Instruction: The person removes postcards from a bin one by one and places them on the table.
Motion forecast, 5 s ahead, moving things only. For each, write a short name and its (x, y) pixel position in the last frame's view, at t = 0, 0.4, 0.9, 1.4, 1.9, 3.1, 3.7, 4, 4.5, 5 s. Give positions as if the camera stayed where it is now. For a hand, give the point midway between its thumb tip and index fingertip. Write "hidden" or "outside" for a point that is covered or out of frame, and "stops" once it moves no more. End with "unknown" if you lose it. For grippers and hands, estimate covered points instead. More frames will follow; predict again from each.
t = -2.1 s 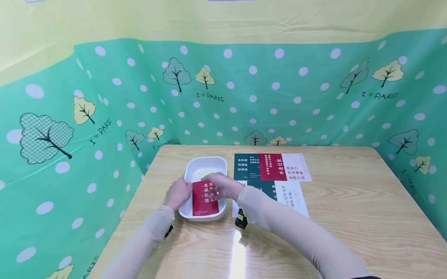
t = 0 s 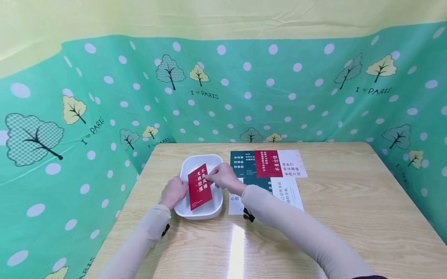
red postcard with white text: (200, 187) (205, 187) (210, 185) (219, 184) (230, 181) (269, 185) (290, 191) (296, 192) (300, 195) (301, 196)
right hand: (204, 181) (210, 180) (216, 177) (226, 176) (237, 175) (277, 180) (300, 188) (307, 189) (312, 191) (313, 193)

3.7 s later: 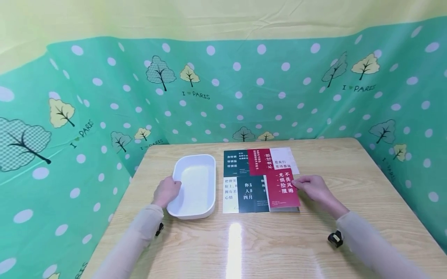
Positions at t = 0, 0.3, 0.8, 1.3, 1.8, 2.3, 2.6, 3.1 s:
red postcard with white text: (282, 188) (288, 188) (292, 191) stops
right hand: (292, 184) (298, 185) (303, 188) stops

